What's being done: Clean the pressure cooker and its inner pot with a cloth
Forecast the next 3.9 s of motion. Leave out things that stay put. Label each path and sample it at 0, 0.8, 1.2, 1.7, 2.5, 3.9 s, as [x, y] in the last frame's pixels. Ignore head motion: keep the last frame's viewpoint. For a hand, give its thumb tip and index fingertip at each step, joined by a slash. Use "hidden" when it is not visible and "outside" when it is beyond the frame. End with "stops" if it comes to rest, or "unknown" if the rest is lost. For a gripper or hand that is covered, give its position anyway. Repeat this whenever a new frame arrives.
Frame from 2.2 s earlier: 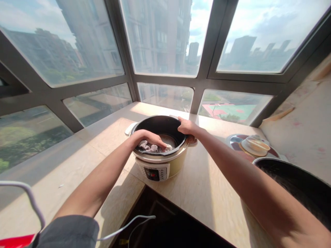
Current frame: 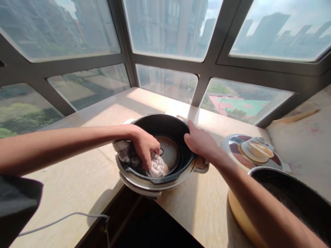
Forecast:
grey and white cloth: [153, 165] [150, 125] [145, 126] [144, 147] [165, 154] [150, 168]
left hand: [146, 170]/[149, 165] [167, 140]/[167, 140] [157, 149]/[159, 145] [153, 163]/[154, 155] [181, 148]/[178, 146] [173, 166]/[168, 169]
right hand: [190, 137]/[188, 124] [183, 132]/[187, 122] [185, 135]/[187, 122] stops

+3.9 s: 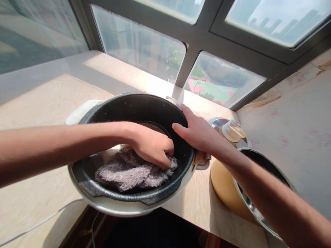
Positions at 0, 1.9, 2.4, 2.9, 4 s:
grey and white cloth: [134, 172] [174, 131] [154, 168] [128, 153] [133, 125]
electric pressure cooker body: [133, 154] [138, 166] [140, 163] [139, 160] [142, 159]
left hand: [166, 164]/[160, 167] [186, 115]/[181, 116] [166, 180]/[178, 169] [114, 141]/[127, 147] [125, 134]/[135, 136]
right hand: [175, 124]/[177, 108] [203, 91]/[200, 93] [197, 94]/[187, 104] [182, 104]/[179, 114] [179, 105]/[178, 115]

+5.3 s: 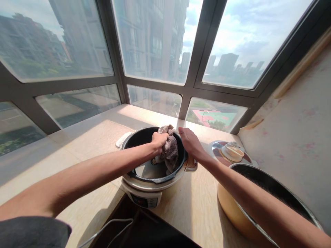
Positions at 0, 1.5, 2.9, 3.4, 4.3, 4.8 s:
grey and white cloth: [169, 147] [117, 139] [202, 160] [200, 143] [188, 143] [184, 136]
left hand: [169, 136]/[168, 136] [117, 145]/[108, 135] [206, 171]/[211, 155] [209, 148]/[196, 129] [140, 150]/[134, 140] [128, 149]/[119, 140]

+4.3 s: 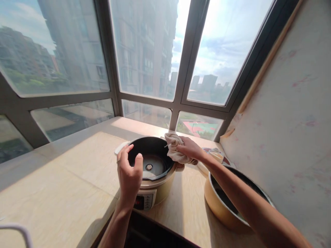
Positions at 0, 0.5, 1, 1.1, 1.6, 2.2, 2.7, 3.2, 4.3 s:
grey and white cloth: [177, 149] [174, 144] [164, 141] [160, 140] [142, 143] [145, 144] [174, 144] [183, 155] [189, 212]
left hand: [139, 154]/[134, 147] [128, 155]/[118, 149] [126, 157]/[122, 151] [126, 157]/[122, 151] [120, 157]/[118, 151] [127, 158]/[114, 152] [126, 158]/[114, 152] [131, 154]/[117, 146] [134, 152]/[134, 148]
right hand: [176, 148]/[172, 141] [170, 139]/[166, 140] [154, 134]/[156, 138] [150, 133]/[151, 137] [132, 138]/[133, 140] [136, 137]/[139, 138] [173, 134]/[174, 138] [191, 147]/[185, 145] [197, 200]/[187, 194]

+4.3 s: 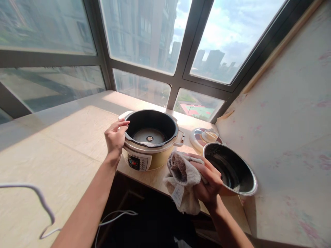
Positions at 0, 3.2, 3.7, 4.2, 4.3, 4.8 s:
grey and white cloth: [184, 180] hidden [113, 156] [146, 167] [148, 165] [143, 167]
right hand: [192, 171]/[183, 165] [173, 132]/[176, 123] [173, 131]/[174, 123] [173, 131]/[172, 124] stops

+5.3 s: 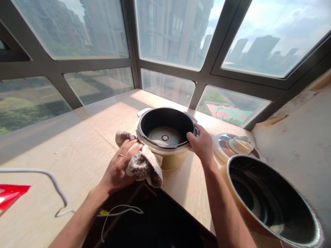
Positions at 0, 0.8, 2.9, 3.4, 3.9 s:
grey and white cloth: [142, 163] [142, 164] [137, 151] [144, 145] [162, 161]
electric pressure cooker body: [166, 138] [166, 138] [169, 132] [175, 131] [174, 134]
left hand: [140, 166]/[143, 146] [136, 169]/[144, 148] [158, 160]/[159, 154] [152, 142]/[144, 138] [174, 162]/[162, 155]
right hand: [190, 133]/[189, 126] [190, 133]/[190, 126] [197, 141]/[201, 137] [181, 149]/[201, 143] [215, 145]/[238, 126]

